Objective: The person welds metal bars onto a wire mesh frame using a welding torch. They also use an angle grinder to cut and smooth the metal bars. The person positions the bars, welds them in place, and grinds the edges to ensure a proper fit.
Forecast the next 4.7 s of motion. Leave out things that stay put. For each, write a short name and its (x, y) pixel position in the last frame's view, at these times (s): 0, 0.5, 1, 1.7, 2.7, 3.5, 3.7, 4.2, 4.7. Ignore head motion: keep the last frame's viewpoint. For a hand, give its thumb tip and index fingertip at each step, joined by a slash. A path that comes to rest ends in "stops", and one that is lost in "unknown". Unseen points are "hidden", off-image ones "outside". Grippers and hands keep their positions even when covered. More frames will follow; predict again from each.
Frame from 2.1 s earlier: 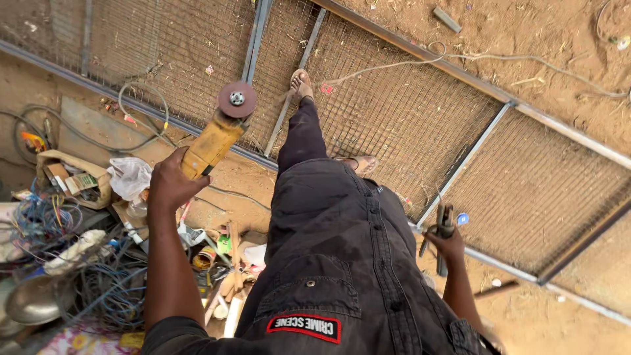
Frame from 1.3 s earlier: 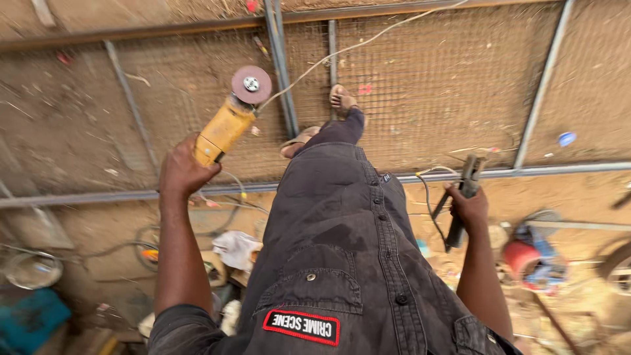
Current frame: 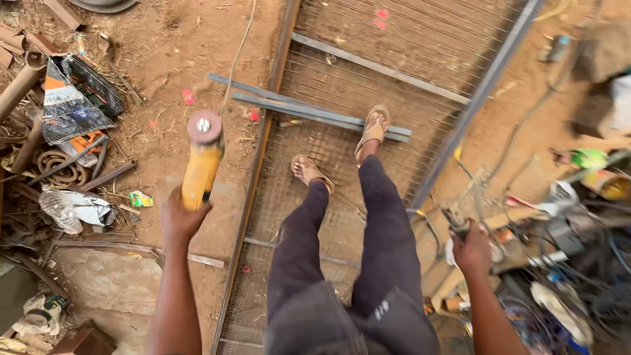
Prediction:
yellow angle grinder: (202, 163) (236, 52) (241, 57) (257, 53) stops
black welding electrode holder: (459, 229) (464, 170) (496, 129) hidden hidden (468, 129) (468, 129) hidden hidden
flat grey steel bar with yellow mark: (311, 112) (311, 112) (311, 112) (311, 114) (331, 117) (385, 93) (391, 83) (394, 81) (382, 78)
left hand: (210, 204)/(186, 188) (248, 67)/(229, 68) (247, 65)/(221, 59) (310, 120)/(310, 112) (314, 118)/(312, 108) (342, 72)/(347, 72) (347, 61)/(350, 60) (341, 63)/(348, 55) (348, 58)/(353, 55)
right hand: (451, 232)/(470, 218) (456, 175)/(474, 177) (494, 126)/(516, 126) (448, 202)/(454, 196) (357, 126)/(360, 123) (406, 98)/(413, 96) (409, 89)/(418, 84) (408, 89)/(415, 84) (417, 91)/(419, 85)

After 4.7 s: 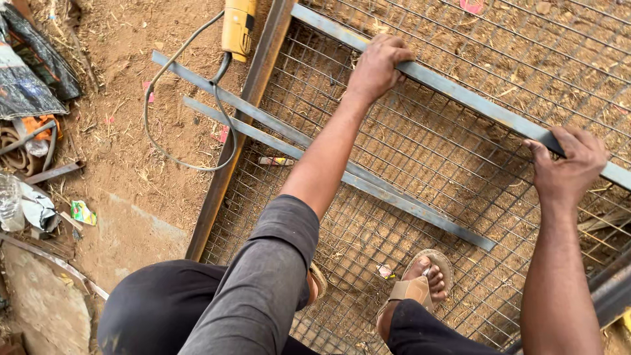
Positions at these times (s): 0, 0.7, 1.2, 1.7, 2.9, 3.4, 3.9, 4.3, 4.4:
yellow angle grinder: (239, 24) (239, 24) (239, 24) (239, 24) outside outside (237, 41) (237, 21) (242, 24)
flat grey steel bar with yellow mark: (463, 97) (475, 100) (453, 82) (437, 72) (408, 46) stops
left hand: (403, 60)/(413, 56) (397, 56)/(415, 56) (365, 29)/(387, 26) (364, 36)/(387, 27) (256, 19)/outside (202, 9)/outside (212, 123)/(224, 116) (220, 94)/(196, 28) (222, 91)/(198, 36)
right hand: (544, 152)/(552, 140) (542, 146)/(554, 135) (502, 122)/(520, 111) (450, 212)/(461, 185) outside outside (218, 36)/(221, 42) (212, 38)/(241, 38) (215, 34)/(244, 37)

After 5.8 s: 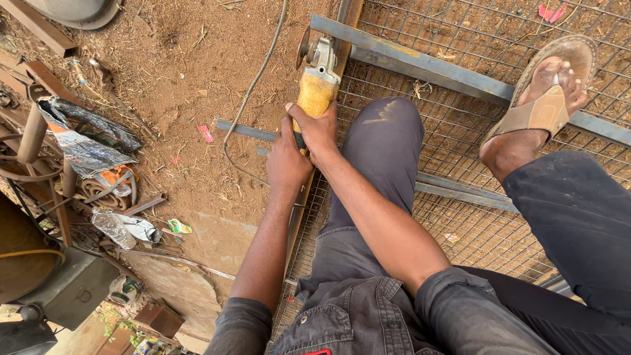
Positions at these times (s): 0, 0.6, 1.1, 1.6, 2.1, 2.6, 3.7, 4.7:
yellow angle grinder: (315, 93) (314, 94) (313, 93) (314, 93) (313, 91) (315, 91) (315, 89) (327, 54)
left hand: (311, 152)/(282, 113) (312, 151)/(282, 112) (308, 152)/(280, 110) (307, 153)/(280, 110) (304, 151)/(280, 109) (305, 153)/(281, 110) (308, 149)/(282, 108) (323, 119)/(300, 89)
right hand: (291, 107)/(315, 93) (291, 108)/(314, 93) (288, 107)/(313, 93) (288, 106)/(311, 93) (288, 106)/(311, 94) (289, 107)/(311, 92) (291, 102)/(312, 88) (299, 71)/(324, 60)

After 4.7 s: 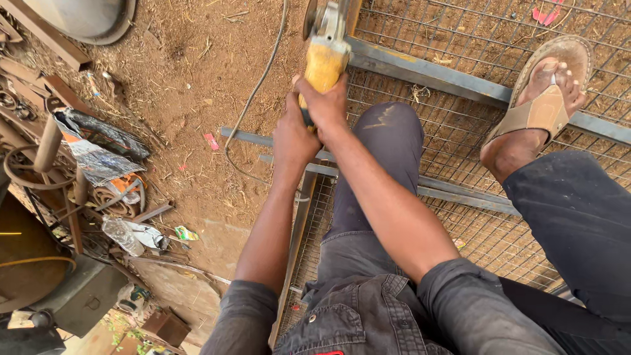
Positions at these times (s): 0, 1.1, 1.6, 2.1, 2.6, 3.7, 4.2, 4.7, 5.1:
yellow angle grinder: (324, 62) (318, 90) (318, 80) (317, 80) (324, 68) (316, 95) (315, 99) (316, 98) (318, 103)
left hand: (322, 125)/(299, 96) (314, 150)/(290, 116) (314, 141)/(293, 114) (314, 137)/(289, 107) (317, 126)/(290, 91) (312, 154)/(288, 128) stops
right hand: (298, 79)/(322, 68) (294, 104)/(317, 90) (293, 94)/(323, 83) (292, 90)/(320, 80) (298, 82)/(325, 72) (292, 110)/(323, 98) (292, 111)/(321, 100) (293, 113)/(323, 101) (295, 118)/(325, 106)

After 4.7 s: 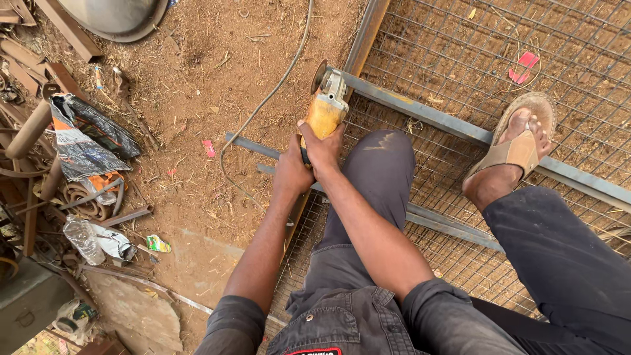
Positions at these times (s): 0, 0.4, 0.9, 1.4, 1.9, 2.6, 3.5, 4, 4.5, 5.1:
yellow angle grinder: (324, 113) (325, 120) (326, 120) (325, 113) (319, 112) (316, 107) (252, 205) (195, 209) (212, 178) (224, 175)
left hand: (313, 164)/(299, 139) (313, 167)/(297, 142) (316, 170)/(299, 141) (315, 167)/(298, 142) (304, 167)/(291, 139) (300, 161)/(286, 123) (287, 266)/(279, 237) (231, 241)/(212, 228) (240, 192)/(220, 196) (249, 187)/(219, 194)
right hand: (302, 124)/(329, 119) (302, 130)/(330, 124) (302, 126)/(329, 124) (302, 117)/(324, 123) (307, 110)/(316, 115) (307, 96)/(302, 100) (239, 233)/(247, 201) (217, 253)/(219, 214) (378, 172)/(386, 147) outside

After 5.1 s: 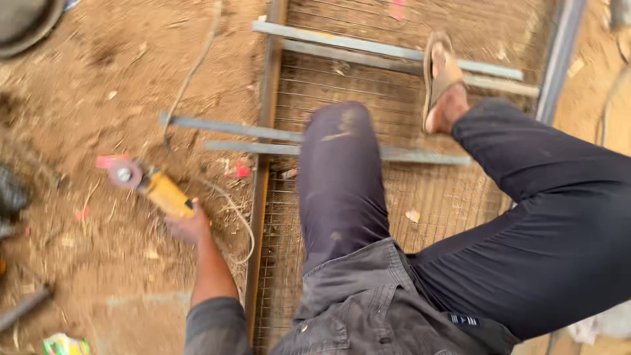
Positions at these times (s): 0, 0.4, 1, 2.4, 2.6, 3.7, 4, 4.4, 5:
flat grey steel bar with yellow mark: (386, 50) (386, 50) (386, 50) (425, 61) (423, 62) (408, 64) (408, 64) (412, 64) (416, 55)
left hand: (195, 192)/(159, 214) (196, 189)/(155, 216) (190, 116)/(169, 110) (391, 68)/(394, 54) (393, 67)/(395, 54) (387, 58)/(393, 59) (386, 55)/(393, 57) (383, 64)/(393, 56) (391, 67)/(391, 50)
right hand: (542, 57)/(553, 47) (516, 106)/(522, 87) (528, 118)/(529, 117) (455, 75)/(458, 62) (453, 77)/(457, 64) (455, 76)/(453, 68) (455, 77)/(452, 69) (454, 75)/(453, 67) (458, 69)/(460, 55)

